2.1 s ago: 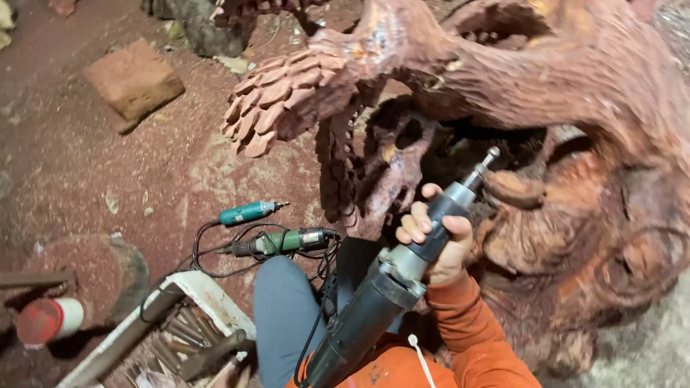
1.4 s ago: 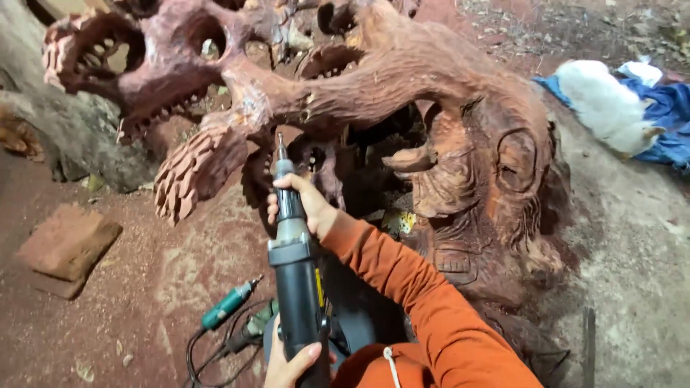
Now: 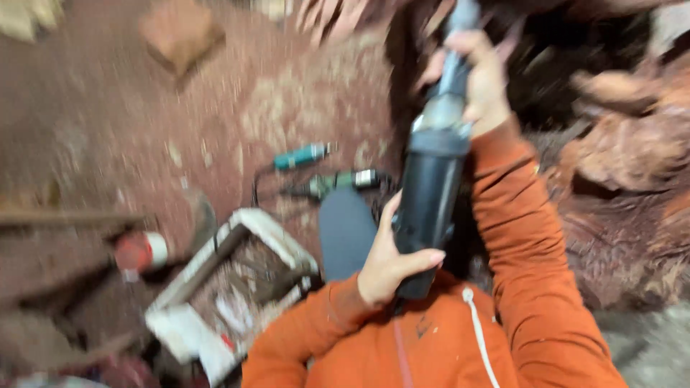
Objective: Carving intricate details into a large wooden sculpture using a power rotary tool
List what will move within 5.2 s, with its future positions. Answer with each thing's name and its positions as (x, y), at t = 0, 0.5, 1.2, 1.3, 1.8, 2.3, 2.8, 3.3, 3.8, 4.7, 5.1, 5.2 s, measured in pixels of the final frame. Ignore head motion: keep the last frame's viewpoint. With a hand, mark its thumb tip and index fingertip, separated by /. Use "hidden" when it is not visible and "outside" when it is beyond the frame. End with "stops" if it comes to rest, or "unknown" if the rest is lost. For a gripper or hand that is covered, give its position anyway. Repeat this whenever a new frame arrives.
large black die grinder: (437, 153) (441, 148) (405, 149) (405, 149) (406, 146) (393, 149) (383, 137) (382, 133) (376, 117) (377, 122) stops
left hand: (438, 254)/(408, 191) (445, 256)/(412, 190) (394, 255)/(383, 195) (394, 253)/(384, 196) (397, 250)/(378, 185) (386, 237)/(366, 172) (367, 228)/(348, 160) (366, 218)/(345, 147) (351, 206)/(335, 131) (356, 209)/(338, 138) (359, 207)/(337, 137) (365, 209)/(340, 142)
right hand: (452, 36)/(445, 46) (452, 31)/(445, 47) (429, 37)/(426, 47) (428, 38)/(423, 51) (423, 38)/(423, 47) (411, 39)/(418, 41) (411, 28)/(414, 41) (417, 21)/(417, 30) (425, 11)/(420, 19) (416, 14)/(412, 21) (418, 12)/(413, 21) (412, 15)/(409, 21)

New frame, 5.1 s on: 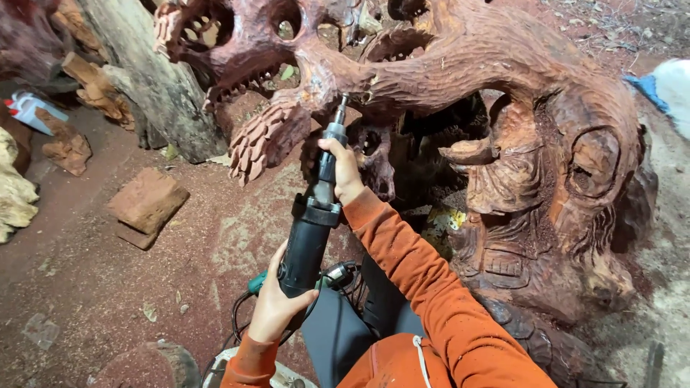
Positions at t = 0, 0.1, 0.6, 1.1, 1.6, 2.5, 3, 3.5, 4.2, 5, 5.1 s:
large black die grinder: (315, 218) (316, 219) (316, 219) (316, 216) (311, 218) (318, 228) (322, 228) (342, 225) (378, 212) (381, 216) (382, 219)
left hand: (319, 288)/(288, 240) (325, 289)/(292, 242) (326, 286)/(291, 241) (319, 287)/(289, 236) (310, 291)/(283, 237) (343, 295)/(296, 254) (349, 294)/(296, 256) (389, 300)/(323, 260) (447, 263)/(365, 245) (451, 269)/(371, 246) (450, 273)/(369, 249)
right hand: (320, 142)/(319, 148) (317, 145)/(317, 148) (316, 143)/(314, 145) (322, 138)/(321, 145) (321, 140)/(319, 147) (303, 150)/(304, 155) (311, 147)/(310, 154) (318, 143)/(315, 152) (333, 144)/(321, 149) (337, 147)/(325, 153) (338, 149)/(324, 155)

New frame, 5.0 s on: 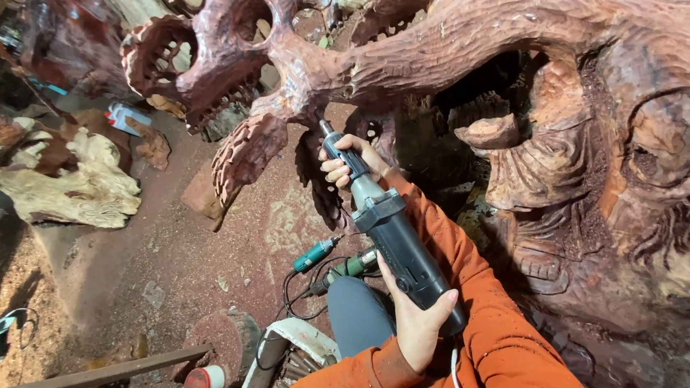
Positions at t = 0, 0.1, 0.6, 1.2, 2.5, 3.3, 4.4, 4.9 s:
large black die grinder: (384, 221) (384, 224) (382, 215) (386, 206) (420, 279) (408, 289) (334, 240) (331, 241)
left hand: (452, 285)/(375, 252) (451, 290)/(374, 253) (431, 284)/(369, 242) (432, 274)/(371, 234) (340, 129)/(339, 116) (368, 162)/(353, 131) (324, 317)/(305, 250) (325, 318)/(305, 252)
right hand: (338, 147)/(326, 155) (339, 150)/(325, 158) (343, 137)/(332, 145) (350, 124)/(336, 134) (414, 199)/(395, 189) (412, 208)/(392, 197) (330, 148)/(329, 153) (323, 152)/(325, 159)

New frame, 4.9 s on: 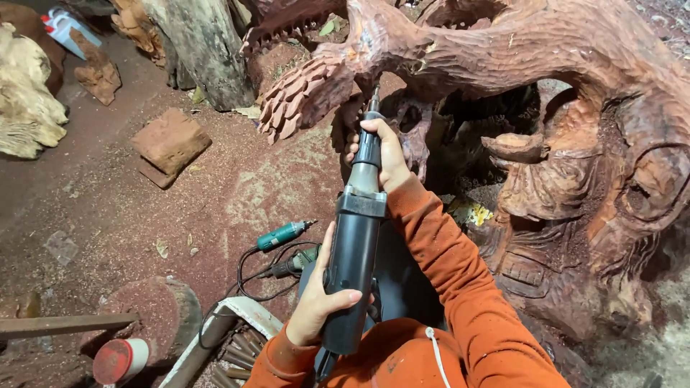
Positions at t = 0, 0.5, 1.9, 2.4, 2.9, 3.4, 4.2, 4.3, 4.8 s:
large black die grinder: (359, 216) (360, 214) (374, 209) (369, 214) (357, 210) (358, 212) (364, 209) (364, 210) (352, 212)
left hand: (361, 291)/(330, 221) (364, 290)/(332, 220) (393, 282)/(348, 214) (383, 289)/(343, 221) (364, 284)/(331, 213) (369, 282)/(330, 215) (387, 272)/(341, 215) (388, 272)/(343, 219) (365, 281)/(329, 216)
right hand: (362, 124)/(359, 132) (363, 124)/(362, 133) (373, 117)/(368, 130) (369, 120)/(364, 129) (363, 116)/(360, 123) (353, 120)/(351, 121) (347, 117)/(346, 123) (346, 119)/(346, 125) (352, 116)/(350, 127)

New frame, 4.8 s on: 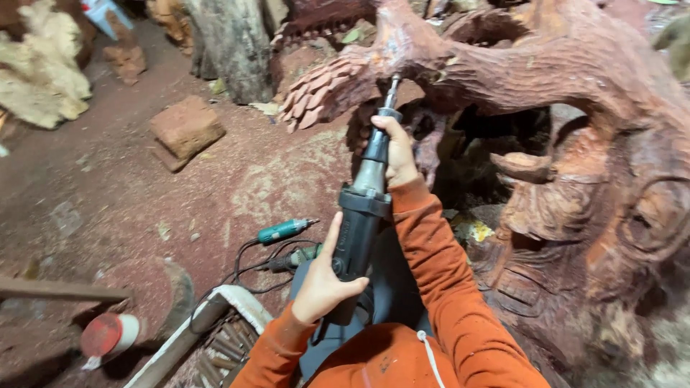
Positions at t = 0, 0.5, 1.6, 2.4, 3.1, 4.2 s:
large black die grinder: (363, 210) (358, 212) (368, 204) (375, 204) (408, 198) (383, 207)
left hand: (368, 279)/(340, 211) (366, 277)/(332, 210) (430, 294)/(426, 279) (377, 294)/(355, 236) (446, 297)/(384, 229) (394, 303)/(362, 232)
right hand: (374, 119)/(370, 129) (367, 121)/(365, 129) (403, 140)/(384, 124) (389, 134)/(380, 147) (408, 130)/(387, 125) (398, 135)/(381, 131)

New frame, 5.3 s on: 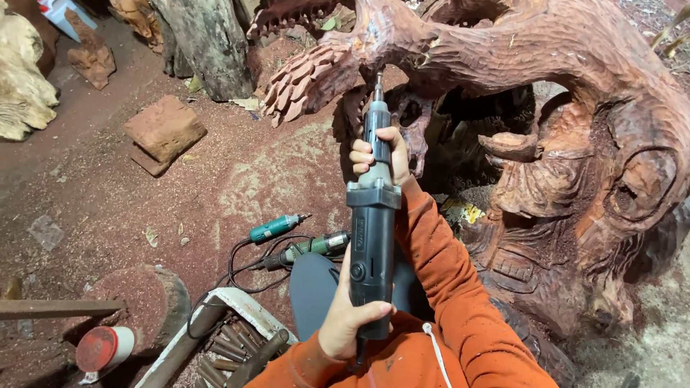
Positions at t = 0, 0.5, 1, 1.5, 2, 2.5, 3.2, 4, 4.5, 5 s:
large black die grinder: (373, 207) (374, 199) (364, 199) (365, 205) (367, 211) (362, 211) (362, 216) (358, 208) (360, 210) (373, 205)
left hand: (389, 303)/(354, 238) (394, 300)/(358, 229) (377, 296)/(346, 232) (384, 302)/(344, 233) (384, 309)/(344, 242) (374, 308)/(345, 250) (376, 313)/(342, 251) (365, 303)/(336, 247) (373, 305)/(334, 241) (399, 299)/(356, 233)
right hand: (378, 132)/(365, 137) (382, 126)/(371, 137) (372, 128)/(364, 141) (370, 131)/(362, 146) (367, 134)/(359, 150) (362, 134)/(354, 149) (362, 137)/(355, 152) (362, 132)/(352, 149) (362, 131)/(353, 147) (371, 127)/(364, 144)

